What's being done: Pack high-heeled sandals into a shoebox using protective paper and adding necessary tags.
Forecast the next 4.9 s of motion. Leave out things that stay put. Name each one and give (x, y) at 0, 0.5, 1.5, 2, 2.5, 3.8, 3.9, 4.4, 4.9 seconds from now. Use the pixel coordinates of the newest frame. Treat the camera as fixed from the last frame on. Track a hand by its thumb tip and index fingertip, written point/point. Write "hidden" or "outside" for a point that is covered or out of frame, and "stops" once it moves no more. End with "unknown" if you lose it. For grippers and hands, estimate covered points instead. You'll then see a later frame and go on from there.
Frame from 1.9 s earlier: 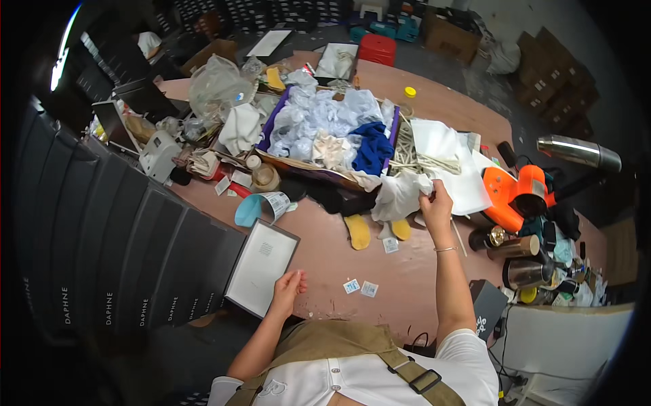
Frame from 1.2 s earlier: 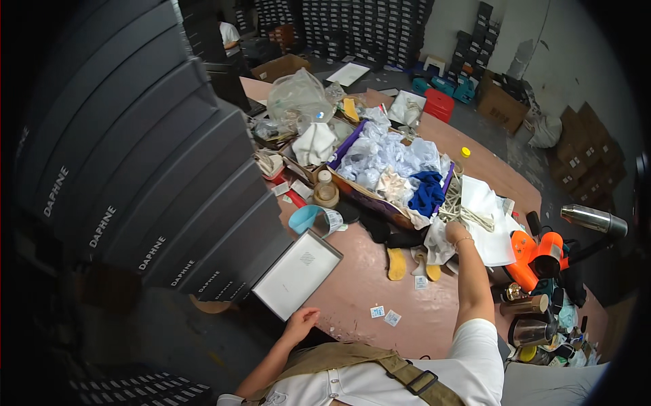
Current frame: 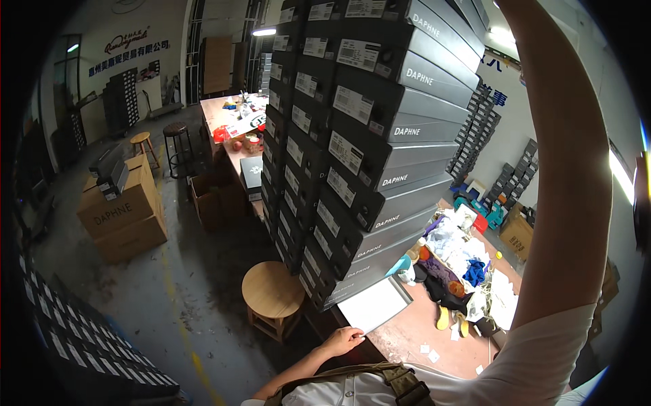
dark gray shoebox base: hidden (582, 240) (425, 345) (432, 340) (430, 338) (430, 338) (430, 338) (430, 338) (414, 345)
dark gray shoebox lid: hidden (585, 225) (428, 341) (434, 300) (393, 298) stops
beige high-heeled sandal: hidden hidden hidden hidden hidden (449, 284) (459, 269) stops
white shoe dust bag: hidden hidden hidden (439, 326) (444, 320) (449, 270) (461, 268) stops
white shoe dust bag: hidden hidden hidden hidden hidden hidden hidden (432, 329) (409, 341)
striped translucent protective paper: hidden hidden hidden (443, 346) (431, 360) (448, 357) (452, 354) (429, 306) (389, 308)
left hand: (363, 338)/(362, 332) (422, 292)/(428, 283) (407, 338)/(400, 340) (424, 294)/(420, 293) (422, 340)/(436, 336) (394, 306)/(398, 292) (408, 321)/(418, 308) (434, 360)/(435, 356) (409, 324)/(402, 325)
right hand: outside (565, 267)/(600, 216) (424, 377)/(437, 366) (417, 352)/(415, 352) (412, 355)/(424, 348) (417, 353)/(427, 351) (424, 350)/(443, 339) (413, 304)/(412, 294) (405, 343)/(419, 343)

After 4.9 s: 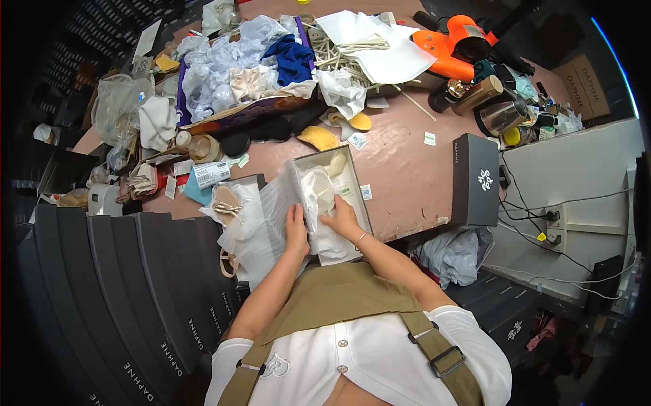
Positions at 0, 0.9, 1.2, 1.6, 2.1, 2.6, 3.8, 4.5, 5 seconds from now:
white shoe dust bag: (321, 208) (377, 203) stops
striped translucent protective paper: (262, 225) (386, 183) stops
small pale yellow packet: (337, 165) (339, 211) (410, 276) hidden hidden hidden hidden hidden hidden
pink and white plastic sack of stuffing paper: (453, 254) (453, 254) (453, 254) (453, 254) (456, 251) (471, 254) (459, 271) (444, 330) (404, 339)
left hand: (298, 204)/(296, 201) (359, 212)/(358, 213) (353, 222)/(348, 220) (336, 228)/(333, 207) (370, 250)/(375, 235) (368, 249)/(371, 236) (436, 241)/(434, 239) (411, 319)/(417, 313) (363, 340)/(363, 337)
right hand: (321, 218)/(333, 195) (367, 217)/(367, 207) (418, 275)/(417, 275) (407, 274)/(415, 273) (420, 253)/(436, 249) (447, 258)/(445, 257) (398, 288)/(402, 284) (352, 339)/(357, 333) (318, 366)/(321, 361)

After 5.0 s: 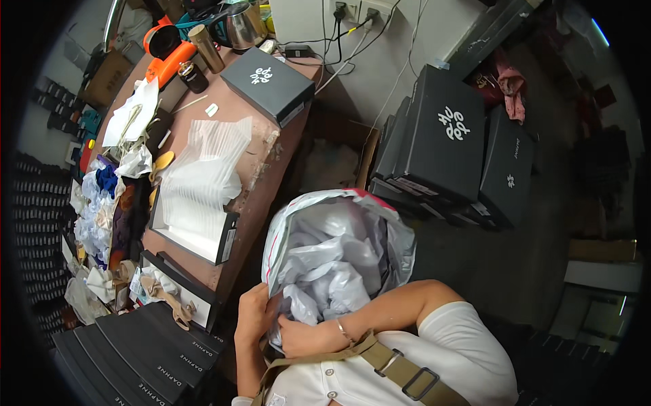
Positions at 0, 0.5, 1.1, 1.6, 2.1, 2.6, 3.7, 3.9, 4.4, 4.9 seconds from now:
pink and white plastic sack of stuffing paper: (336, 259) (295, 264) (307, 254) (332, 250) (315, 254) (287, 237) (288, 203) (289, 209) (292, 208) (279, 224)
left hand: (278, 294)/(276, 292) (275, 305)/(269, 311) (285, 289)/(280, 292) (285, 271)/(284, 266) (265, 269)/(266, 261) (251, 255)/(252, 246) (263, 194)/(255, 182) (267, 200)/(259, 189) (287, 224)/(272, 206) (271, 233)/(256, 221)
right hand: (293, 347)/(296, 341) (301, 330)/(303, 326) (309, 317)/(313, 313) (321, 307)/(309, 294) (359, 255)/(361, 247) (308, 254)/(318, 237) (278, 208)/(280, 196) (314, 248)/(314, 240) (327, 219)/(330, 225) (289, 209)/(290, 201)

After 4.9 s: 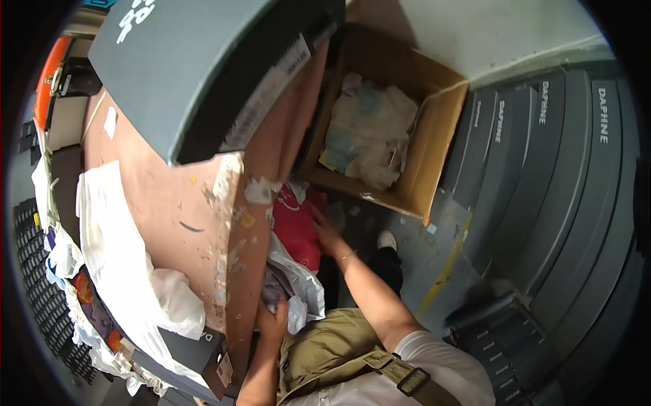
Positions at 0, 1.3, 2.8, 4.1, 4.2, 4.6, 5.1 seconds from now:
striped translucent protective paper: (117, 254) (117, 254) (178, 338) (135, 296) (137, 293) (133, 268) (132, 297)
pink and white plastic sack of stuffing paper: (295, 254) (318, 239) hidden hidden hidden hidden hidden
left hand: (283, 293)/(256, 276) (272, 391)/(266, 380) (178, 346)/(176, 337) (149, 356)/(136, 350) (159, 368)/(155, 363) (176, 357)/(168, 345) (174, 356)/(147, 350)
right hand: (308, 221)/(307, 204) (394, 301)/(394, 289) (181, 359)/(171, 349) (164, 305)/(138, 293) (155, 290)/(135, 267) (171, 285)/(156, 263) (175, 313)/(150, 306)

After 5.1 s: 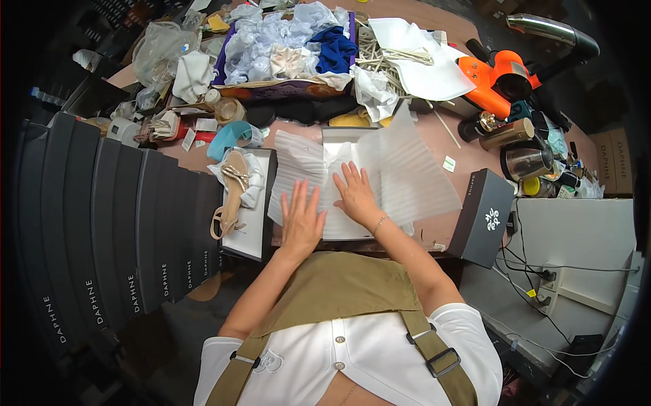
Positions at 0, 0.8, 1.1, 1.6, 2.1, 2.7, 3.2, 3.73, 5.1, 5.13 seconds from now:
dark gray shoebox base: (351, 184) (320, 192) (323, 193) (326, 187) stops
beige high-heeled sandal: hidden hidden hidden hidden hidden hidden (325, 176) (329, 153) (328, 202) (328, 202)
white shoe dust bag: (401, 188) (401, 188) (387, 195) (371, 192) (302, 205) (308, 204) (73, 241) (343, 200) hidden hidden
striped translucent protective paper: (361, 178) (316, 189) (329, 194) (320, 168) stops
left hand: (325, 216)/(314, 185) (292, 203)/(289, 194) (304, 209)/(290, 190) (327, 189)/(327, 165) (227, 187)/(254, 166) (293, 156)/(310, 152) (76, 281)/(83, 254) (336, 220)/(336, 218) (237, 224)/(223, 213) (237, 226)/(223, 214)
right hand: (338, 201)/(335, 176) (344, 184)/(347, 174) (372, 195)/(393, 177) (391, 213)/(387, 210) (367, 222)/(368, 203) (355, 213)/(351, 193) (322, 181)/(340, 146) (324, 181)/(327, 171) (261, 172)/(261, 167) (263, 166)/(265, 163)

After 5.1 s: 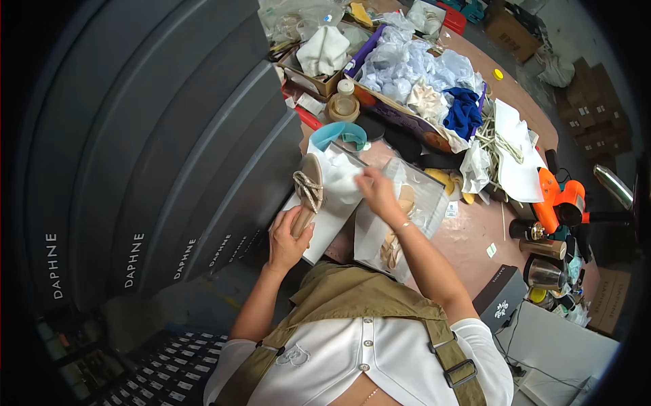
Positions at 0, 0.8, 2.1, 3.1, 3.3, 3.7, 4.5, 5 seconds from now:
white shoe dust bag: (336, 175) (409, 235) (472, 271) (454, 165) (432, 154) (429, 178) (426, 175) (420, 210)
white shoe dust bag: hidden (426, 256) (426, 256) (426, 256) (426, 256) (441, 235) (459, 239) (449, 252)
left hand: (310, 225)/(301, 207) (400, 216)/(409, 207) (428, 244)/(439, 219) (436, 133)/(449, 142) (421, 136)/(432, 136) (401, 145)/(411, 138) (417, 131)/(422, 131) (403, 173)/(401, 164)
right hand: (356, 180)/(358, 178) (421, 238)/(432, 218) (504, 249)/(496, 250) (453, 208)/(451, 197) (467, 216)/(467, 197) (493, 206)/(487, 198) (518, 232)/(508, 225) (492, 240)/(491, 236)

